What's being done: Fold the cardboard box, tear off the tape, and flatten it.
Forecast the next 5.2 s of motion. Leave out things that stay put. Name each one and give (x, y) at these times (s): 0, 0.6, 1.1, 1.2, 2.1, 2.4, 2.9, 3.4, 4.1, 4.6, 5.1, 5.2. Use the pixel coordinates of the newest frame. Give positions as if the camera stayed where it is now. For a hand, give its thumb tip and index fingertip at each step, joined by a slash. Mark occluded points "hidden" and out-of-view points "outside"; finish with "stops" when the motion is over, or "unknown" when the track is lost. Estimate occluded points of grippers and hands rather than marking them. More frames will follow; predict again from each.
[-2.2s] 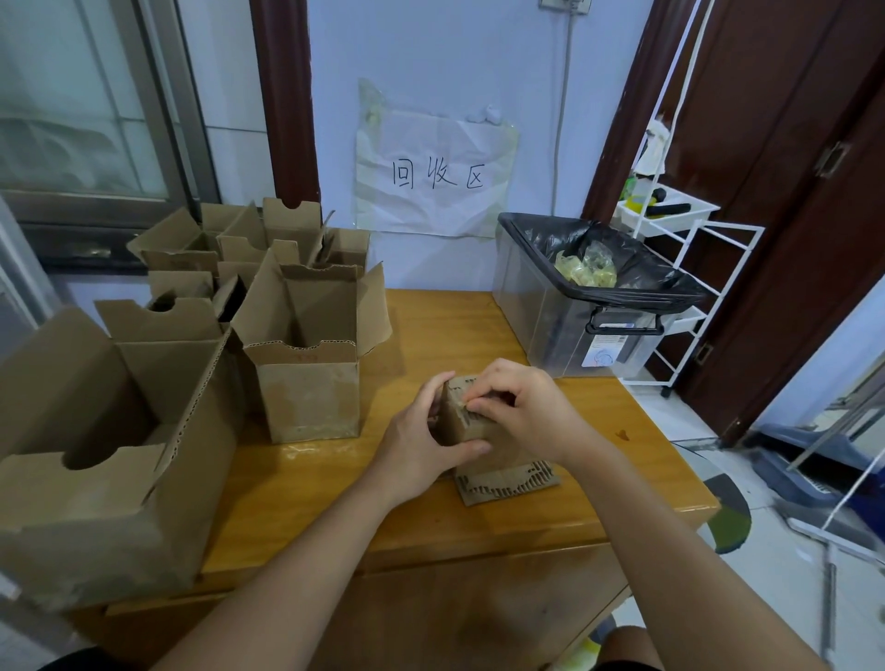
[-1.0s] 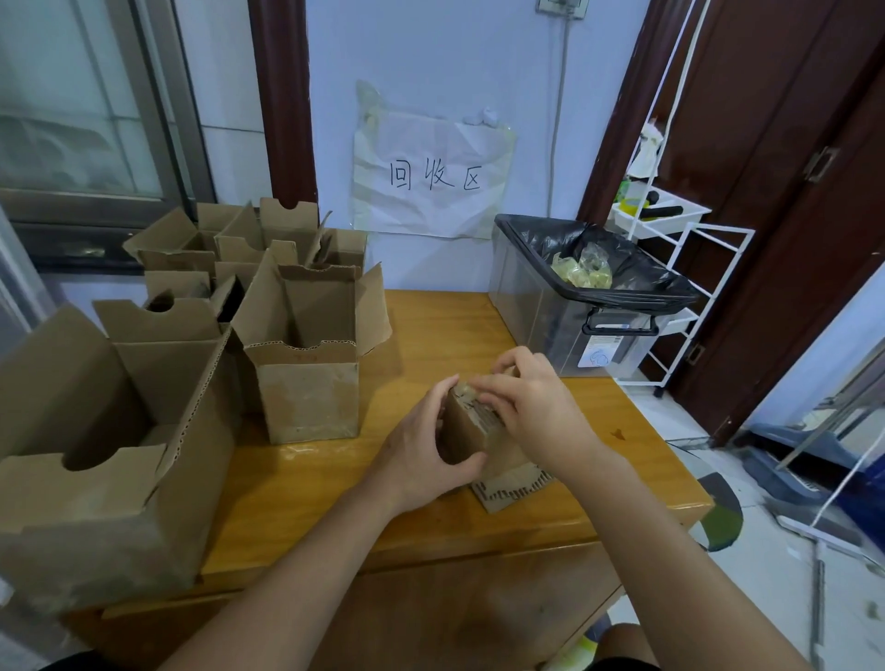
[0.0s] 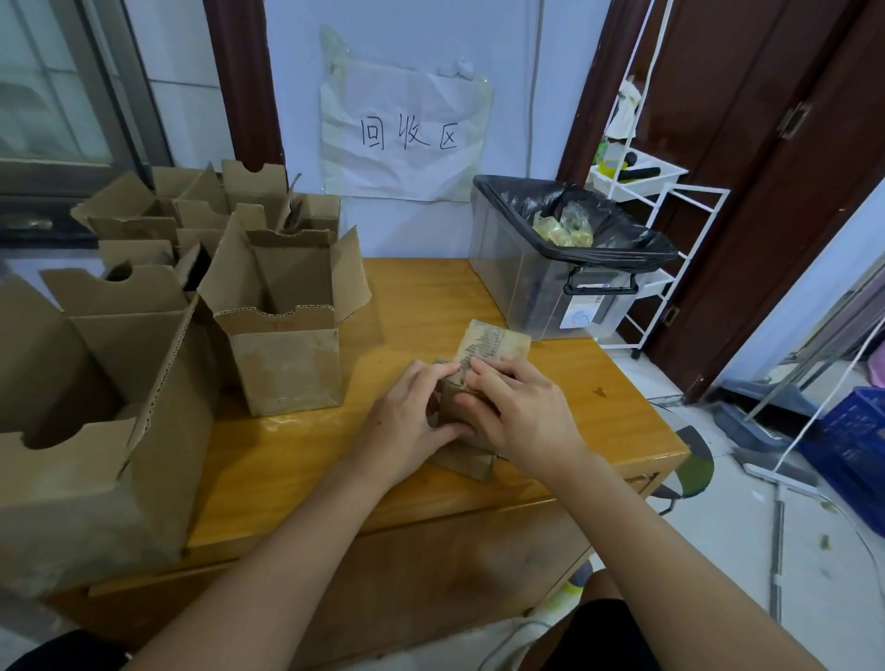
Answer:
left hand: (471, 427)/(456, 363) (470, 429)/(453, 367) (470, 426)/(453, 366) (470, 424)/(456, 369) (477, 433)/(459, 380) (475, 406)/(459, 378) (472, 401)/(458, 375) (475, 408)/(457, 372) (472, 419)/(456, 372) (474, 394)/(459, 374) (490, 433)/(461, 381) (484, 429)/(460, 381)
right hand: (465, 393)/(476, 378) (458, 410)/(482, 389) (480, 388)/(474, 378) (492, 387)/(473, 374) (497, 394)/(473, 376) (493, 395)/(470, 377) (495, 394)/(474, 375) (493, 399)/(473, 376) (490, 401)/(473, 378) (486, 404)/(473, 375) (464, 409)/(474, 382) (470, 397)/(474, 382)

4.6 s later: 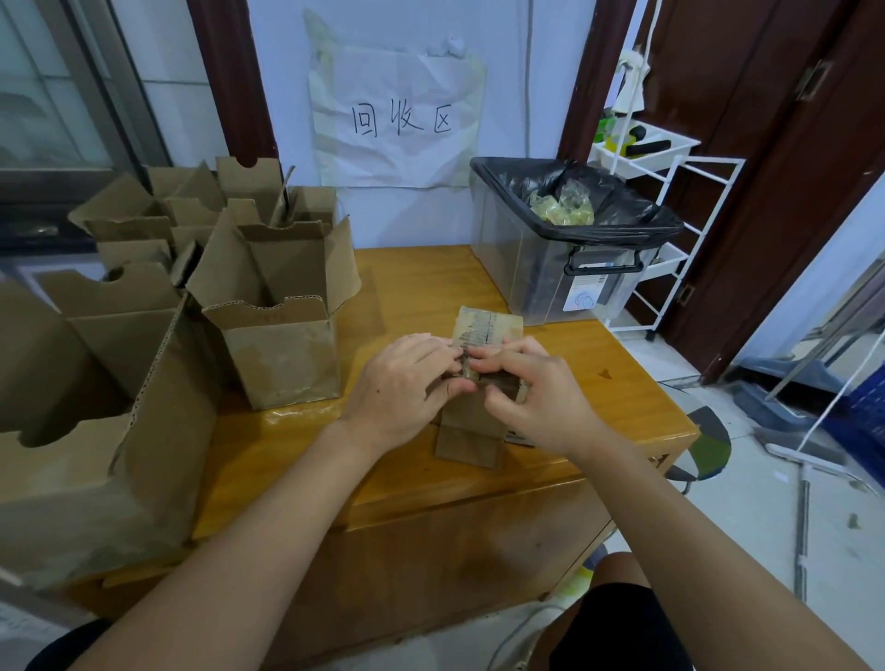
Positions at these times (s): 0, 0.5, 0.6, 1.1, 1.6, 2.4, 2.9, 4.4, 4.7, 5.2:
crumpled strip of yellowish tape: (466, 360) (463, 359) (463, 359) (470, 358) (470, 361) (465, 352) (470, 349) (485, 345) (484, 346) (497, 341)
left hand: (471, 380)/(456, 361) (487, 419)/(458, 367) (482, 415)/(457, 367) (469, 409)/(455, 364) (510, 410)/(461, 338) (470, 408)/(453, 336) (480, 396)/(451, 340) (476, 396)/(450, 340) (476, 399)/(451, 341) (470, 402)/(449, 345)
right hand: (483, 390)/(469, 361) (462, 396)/(471, 368) (466, 383)/(471, 368) (486, 358)/(483, 357) (468, 395)/(460, 361) (465, 358)/(448, 345) (466, 346)/(468, 344) (478, 353)/(467, 339) (474, 350)/(497, 346) (516, 327)/(503, 310)

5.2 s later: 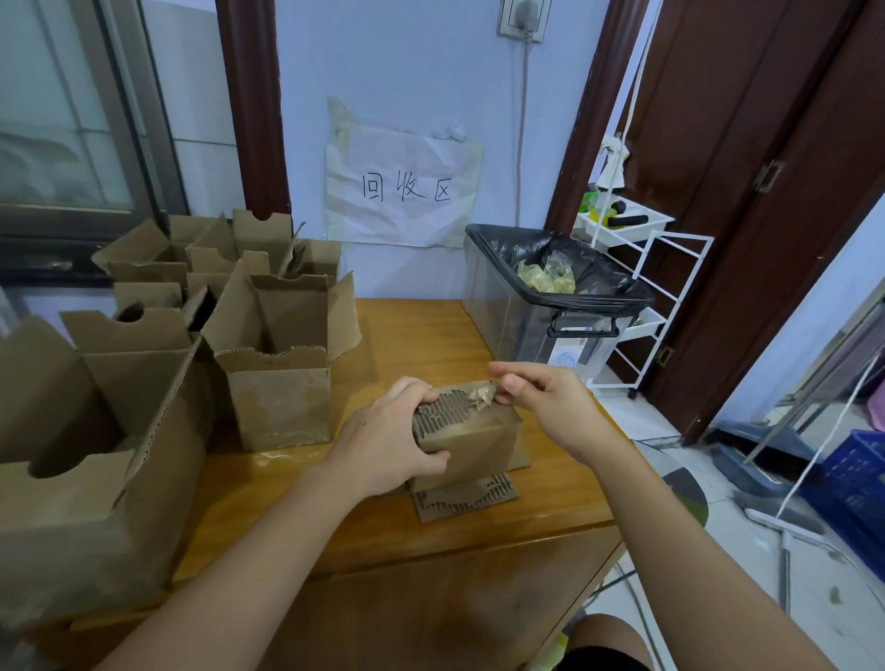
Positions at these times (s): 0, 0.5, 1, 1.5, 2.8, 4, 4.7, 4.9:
small printed cardboard box: (466, 441) (465, 447) (459, 444) (457, 445) (448, 447) (449, 444) (426, 425) (426, 424)
left hand: (455, 453)/(438, 397) (507, 438)/(465, 376) (490, 448)/(460, 386) (504, 452)/(460, 398) (492, 447)/(461, 379) (491, 444)/(464, 371) (486, 449)/(446, 389) (479, 456)/(440, 399)
right hand: (501, 383)/(489, 367) (477, 401)/(467, 381) (499, 395)/(491, 360) (486, 399)/(498, 395) (481, 427)/(490, 400) (482, 451)/(491, 408) (474, 434)/(484, 441) (476, 438)/(479, 442)

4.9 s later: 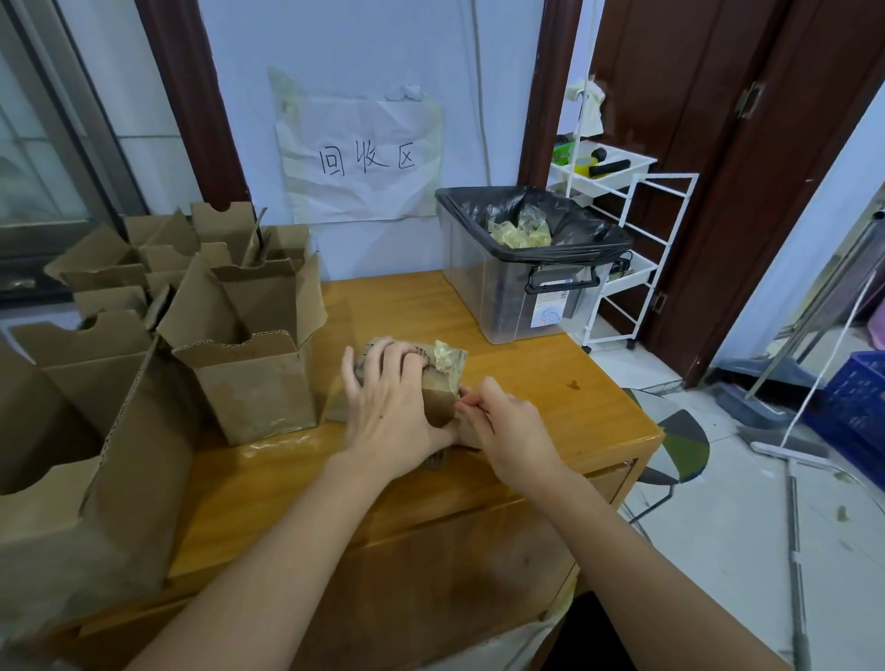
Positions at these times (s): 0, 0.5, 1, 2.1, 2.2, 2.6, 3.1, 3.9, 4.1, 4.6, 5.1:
crumpled strip of yellowish tape: (449, 361) (433, 358) (429, 357) (428, 367) (427, 366) (424, 366) (419, 369) (432, 376) (443, 377) (449, 379) (440, 374)
left hand: (464, 421)/(420, 369) (434, 422)/(415, 354) (424, 426)/(417, 355) stops
right hand: (458, 404)/(462, 407) (435, 403)/(416, 385) (429, 422)/(412, 407) (426, 400)/(432, 395) (430, 400)/(433, 397) (435, 395)/(440, 388) (422, 396)/(417, 358) (450, 390)/(428, 372) (439, 403)/(449, 349) (437, 403)/(456, 384) (454, 393)/(457, 379)

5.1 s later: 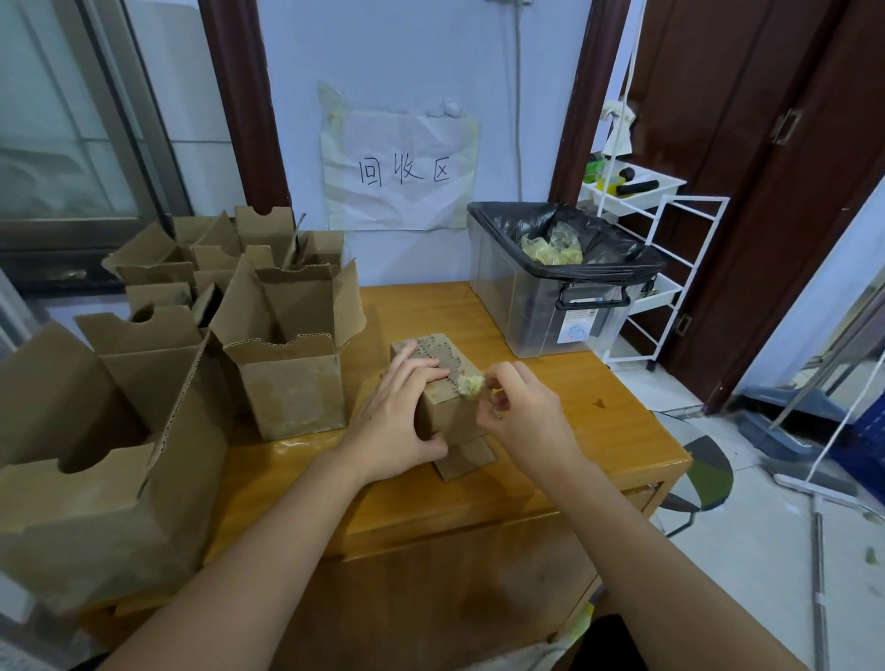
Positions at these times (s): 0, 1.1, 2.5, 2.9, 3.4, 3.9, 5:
small printed cardboard box: (447, 403) (444, 402) (444, 403) (450, 404) (444, 401) (435, 392) (434, 387)
crumpled strip of yellowish tape: (470, 385) (466, 400) (483, 390) (502, 394) (482, 397) (466, 396) (478, 387)
left hand: (446, 437)/(446, 369) (447, 438)/(445, 370) (445, 437)/(445, 370) (447, 437)/(443, 371) (461, 424)/(444, 367) (441, 420)/(439, 369) (435, 408)/(436, 354)
right hand: (483, 404)/(488, 390) (463, 415)/(479, 400) (474, 400)/(489, 391) (506, 405)/(505, 399) (481, 410)/(492, 400) (456, 410)/(478, 397) (467, 404)/(489, 387)

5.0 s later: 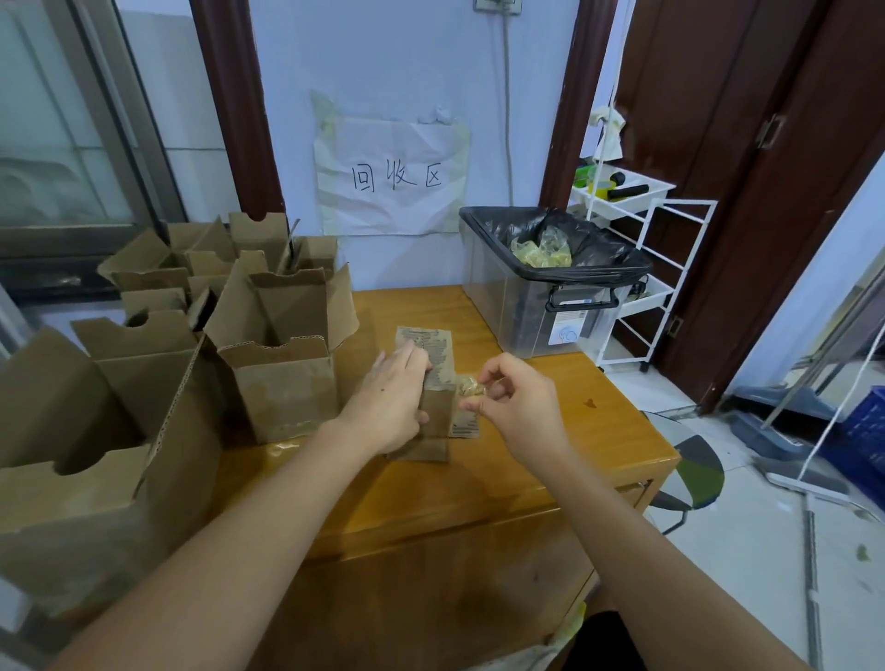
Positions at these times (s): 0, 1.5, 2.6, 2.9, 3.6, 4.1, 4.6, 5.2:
small printed cardboard box: (426, 389) (425, 372) (427, 369) (441, 394) (440, 412) stops
crumpled strip of yellowish tape: (469, 387) (531, 281) (525, 244) hidden hidden hidden hidden hidden
left hand: (428, 409)/(428, 356) (436, 387)/(427, 337) (439, 385)/(426, 330) (452, 404)/(449, 362) (416, 408)/(405, 369) (460, 407)/(416, 346) (450, 414)/(415, 350) (446, 416)/(413, 358)
right hand: (458, 404)/(480, 387) (535, 291)/(539, 268) (525, 272)/(516, 258) (441, 415)/(447, 336) (441, 437)/(461, 351) (446, 436)/(455, 356) (460, 435)/(451, 369) (475, 407)/(475, 358)

